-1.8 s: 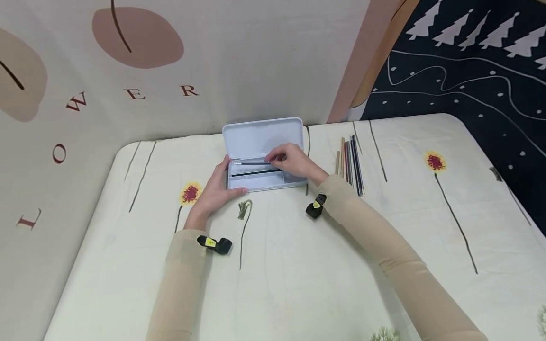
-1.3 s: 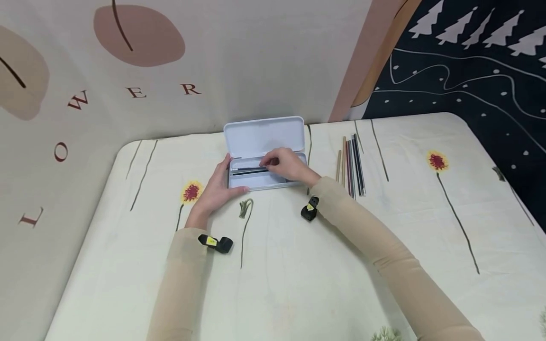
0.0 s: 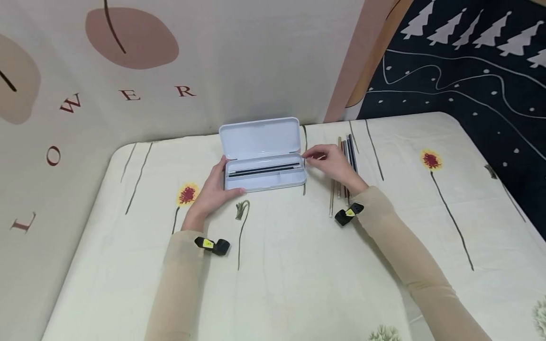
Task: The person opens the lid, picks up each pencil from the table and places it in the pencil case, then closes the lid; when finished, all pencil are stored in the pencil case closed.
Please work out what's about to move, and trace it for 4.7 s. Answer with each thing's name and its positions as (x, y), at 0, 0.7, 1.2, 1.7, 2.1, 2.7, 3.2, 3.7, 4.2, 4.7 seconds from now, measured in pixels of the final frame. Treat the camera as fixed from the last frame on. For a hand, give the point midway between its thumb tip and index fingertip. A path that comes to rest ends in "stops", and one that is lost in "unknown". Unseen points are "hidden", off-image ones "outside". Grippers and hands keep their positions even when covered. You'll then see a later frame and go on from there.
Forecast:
dark blue pencil: (354, 161) (354, 161) (354, 161) (354, 161) (355, 163) (353, 161) (353, 156) (344, 156) (324, 159) (303, 159)
right hand: (298, 158) (326, 156) (344, 158) (352, 160) (348, 159) (348, 158) (348, 153) (337, 154) (318, 158) (298, 158)

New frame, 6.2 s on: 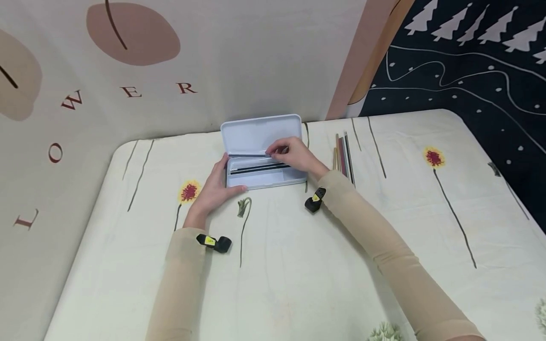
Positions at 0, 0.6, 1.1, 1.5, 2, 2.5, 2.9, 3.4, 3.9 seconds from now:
right hand: (262, 154) (263, 155) (275, 153) (284, 154) (298, 153) (315, 153) (328, 153) (339, 155) (345, 154)

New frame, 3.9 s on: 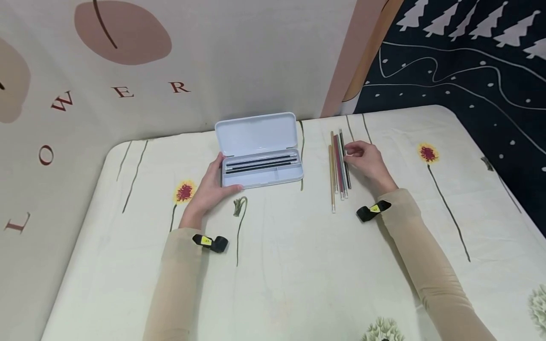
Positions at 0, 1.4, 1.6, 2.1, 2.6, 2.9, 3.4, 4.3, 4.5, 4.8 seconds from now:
black and white patterned pencil: (346, 160) (337, 152) (333, 152) (321, 155) (305, 156) (294, 157) (280, 156) (265, 160) (260, 163) (260, 164)
right hand: (339, 152) (330, 149) (326, 150) (315, 154) (300, 156) (289, 157) (277, 158) (258, 160) (255, 161) (255, 164)

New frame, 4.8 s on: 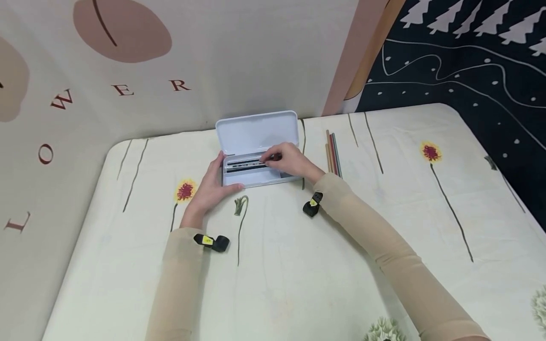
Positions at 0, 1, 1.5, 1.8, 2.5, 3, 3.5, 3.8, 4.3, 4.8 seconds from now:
right hand: (256, 163) (266, 158) (282, 154) (294, 154) (318, 153) (330, 154) (332, 155) (330, 154) (324, 155) (326, 156)

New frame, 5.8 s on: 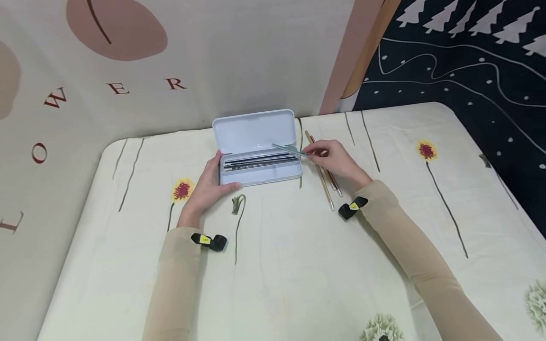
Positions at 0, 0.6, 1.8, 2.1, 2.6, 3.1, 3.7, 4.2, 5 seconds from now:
pale green pencil: (305, 154) (279, 152) (257, 160) (258, 165) stops
right hand: (300, 153) (273, 153) (250, 162) (254, 157) (272, 155) (293, 154) (314, 156) stops

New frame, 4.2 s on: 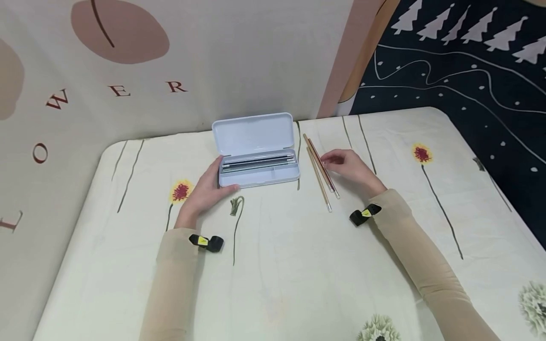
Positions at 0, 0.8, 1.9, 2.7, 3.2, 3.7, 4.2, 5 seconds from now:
red pencil: (324, 168) (325, 166) (329, 163) (313, 161) (299, 159) (286, 157) (272, 154) (255, 157)
right hand: (316, 162) (313, 161) (315, 160) (308, 159) (292, 159) (278, 156) (266, 155) (249, 157)

